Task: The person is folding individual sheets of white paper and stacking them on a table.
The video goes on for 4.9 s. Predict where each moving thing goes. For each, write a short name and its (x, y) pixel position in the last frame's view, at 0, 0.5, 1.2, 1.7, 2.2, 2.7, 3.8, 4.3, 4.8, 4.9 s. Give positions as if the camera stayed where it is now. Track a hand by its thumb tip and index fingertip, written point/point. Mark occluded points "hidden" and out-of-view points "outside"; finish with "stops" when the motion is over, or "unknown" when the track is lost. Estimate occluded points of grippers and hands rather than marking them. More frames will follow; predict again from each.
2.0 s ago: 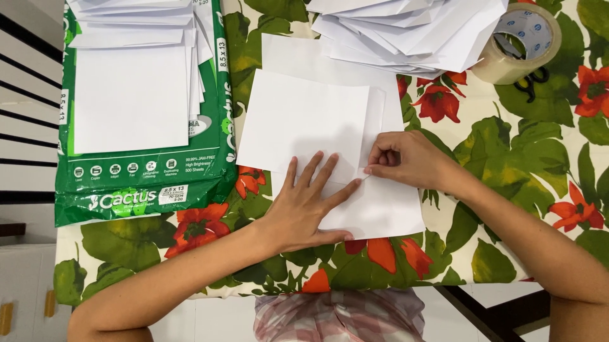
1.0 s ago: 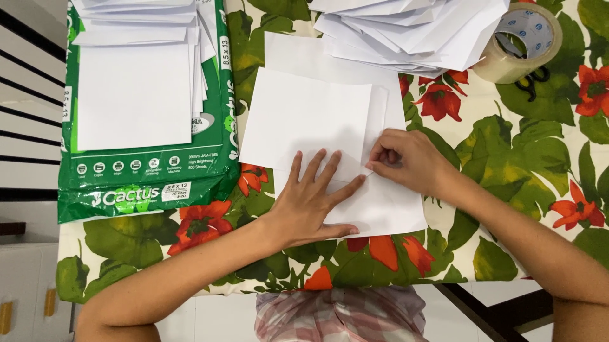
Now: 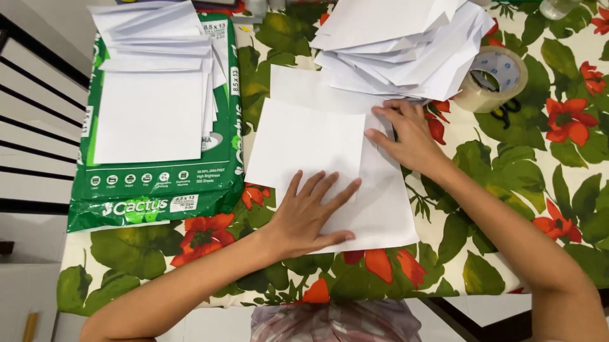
folded white paper: (314, 149) (322, 186) (340, 204) (332, 215) (334, 221) (333, 224) (339, 178) (383, 127) (439, 64) (439, 66)
folded white paper: (149, 112) (149, 112) (149, 112) (149, 112) (149, 112) (149, 112) (149, 112) (149, 112) (161, 106) (159, 104)
left hand: (355, 234)/(356, 186) (362, 148)/(366, 138) (364, 142)/(362, 155) (375, 153)/(369, 160) (375, 158)/(370, 167) (377, 168)/(369, 176) (320, 168)/(312, 127) (200, 149)/(171, 117) (158, 129)/(90, 110) (147, 128)/(96, 114)
right hand: (369, 134)/(374, 112) (376, 155)/(375, 127) (393, 152)/(383, 162) (386, 165)/(380, 159) (383, 172)/(380, 169) (380, 176)/(375, 177) (398, 149)/(398, 153) (420, 69)/(429, 53) (437, 78)/(435, 48) (435, 95)/(432, 62)

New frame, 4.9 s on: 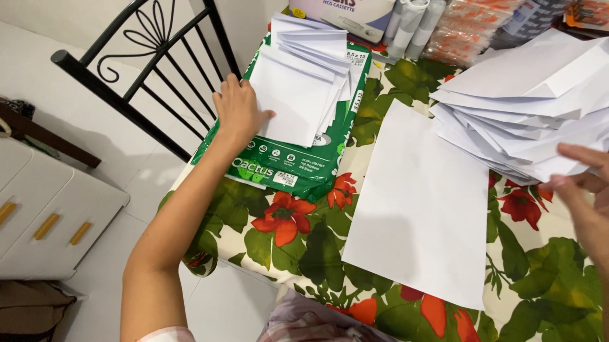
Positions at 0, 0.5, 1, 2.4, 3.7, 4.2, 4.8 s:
folded white paper: (571, 150) (595, 150) (595, 150) hidden hidden hidden hidden
folded white paper: (290, 98) (436, 173) (440, 167) (406, 180) (403, 180) (402, 180) (396, 214)
left hand: (274, 112)/(245, 88) (388, 165)/(397, 158) (401, 180)/(401, 184) (419, 274)/(432, 238) (423, 275)/(433, 241) (422, 276)/(432, 241) (444, 191)/(458, 168)
right hand: (554, 174)/(561, 145) (472, 195)/(519, 145) (510, 213)/(507, 210) (443, 234)/(446, 232) (444, 267)/(439, 242) (467, 223)/(467, 193) (464, 194)/(466, 174)

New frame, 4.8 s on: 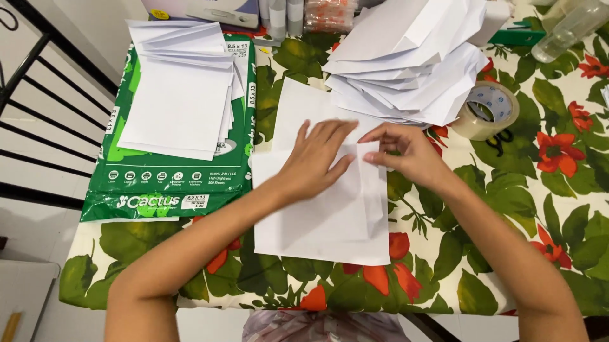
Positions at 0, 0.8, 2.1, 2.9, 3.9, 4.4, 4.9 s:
folded white paper: (319, 195) (327, 204) (317, 215) (313, 189) (449, 78) stops
folded white paper: (177, 105) (177, 105) (177, 105) (177, 105) (188, 106) stops
flat white paper sheet: (319, 109) (319, 109) (319, 109) (319, 109) (319, 109) (319, 109) (319, 169)
left hand: (348, 161)/(354, 135) (360, 142)/(358, 158) (370, 175)/(366, 182) (349, 143)/(344, 147) (183, 115)/(125, 104) (178, 115)/(137, 99) (178, 119)/(144, 105)
right hand: (365, 159)/(362, 138) (371, 157)/(367, 163) (371, 187)/(368, 190) (391, 178)/(377, 176) (423, 108)/(418, 91) (385, 175)/(375, 171) (381, 182)/(369, 178)

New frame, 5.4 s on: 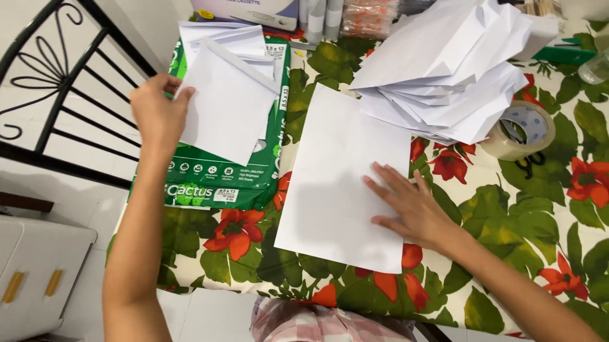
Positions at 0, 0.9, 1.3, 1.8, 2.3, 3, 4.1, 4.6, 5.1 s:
folded white paper: (226, 103) (394, 142) (356, 166) (354, 162) (351, 162) (351, 161) (346, 170) (348, 204) (355, 209)
flat white paper sheet: (347, 179) (404, 206) stops
left hand: (190, 90)/(180, 86) (355, 178)/(355, 181) (352, 227)/(360, 199) (371, 246)/(380, 214) (375, 245)/(385, 210) (376, 242)/(384, 209) (375, 240)/(388, 210) (380, 154)/(383, 153) (386, 155)/(384, 168)
right hand: (374, 215)/(365, 181) (441, 185)/(457, 179) (405, 206)/(396, 206) (393, 206)/(394, 204) (394, 202)/(395, 200) (392, 200)/(394, 199) (405, 166)/(406, 147) (400, 160)/(403, 147) (406, 168)/(395, 173)

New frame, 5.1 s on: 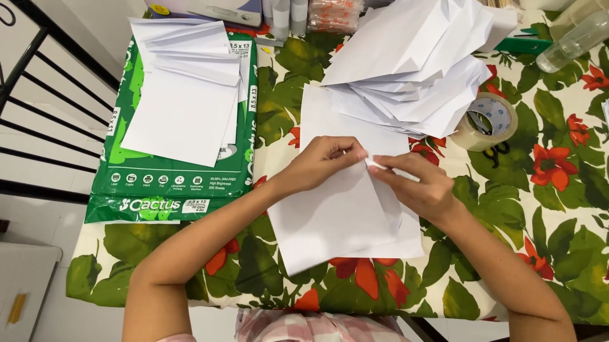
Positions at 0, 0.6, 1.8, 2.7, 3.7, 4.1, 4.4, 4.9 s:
folded white paper: (333, 211) (322, 227) (335, 216) (380, 53) (380, 53) (380, 53) hidden hidden
folded white paper: (181, 111) (181, 111) (181, 111) (196, 106) (362, 129) (328, 161) (334, 160) (333, 155)
left hand: (361, 155)/(360, 168) (370, 172)/(363, 178) (355, 157)/(351, 163) (187, 108)/(136, 96) (306, 154)/(313, 149) (335, 236)/(344, 194) (347, 239)/(351, 204) (353, 244)/(360, 207)
right hand: (382, 167)/(371, 174) (377, 181)/(370, 177) (391, 195)/(395, 193) (367, 146)/(353, 134) (407, 141)/(411, 137) (384, 198)/(374, 199) (385, 205)/(379, 204) (374, 205)/(375, 202)

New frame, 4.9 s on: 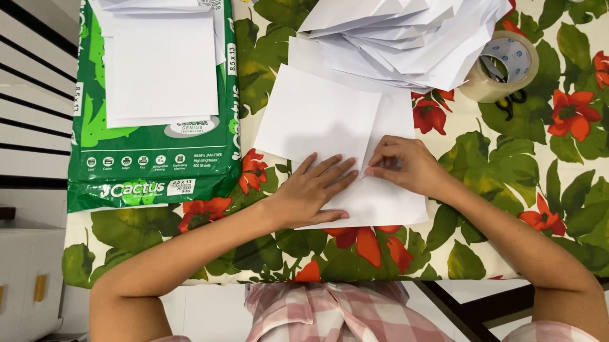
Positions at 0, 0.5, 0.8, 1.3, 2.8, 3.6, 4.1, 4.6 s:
folded white paper: (324, 121) (323, 118) (324, 116) (322, 119) (330, 191) (327, 200) stops
left hand: (349, 216)/(356, 176) (353, 224)/(361, 178) (354, 224)/(361, 179) (355, 224)/(360, 179) (366, 128)/(365, 137) (370, 139)/(364, 151) (371, 149)/(366, 154) (369, 152)/(367, 158)
right hand: (371, 173)/(371, 169) (371, 170)/(373, 169) (371, 169)/(373, 169) (370, 206)/(367, 173) (392, 138)/(394, 125) (389, 158)/(395, 151) (376, 158)/(374, 163) (372, 162)/(372, 160)

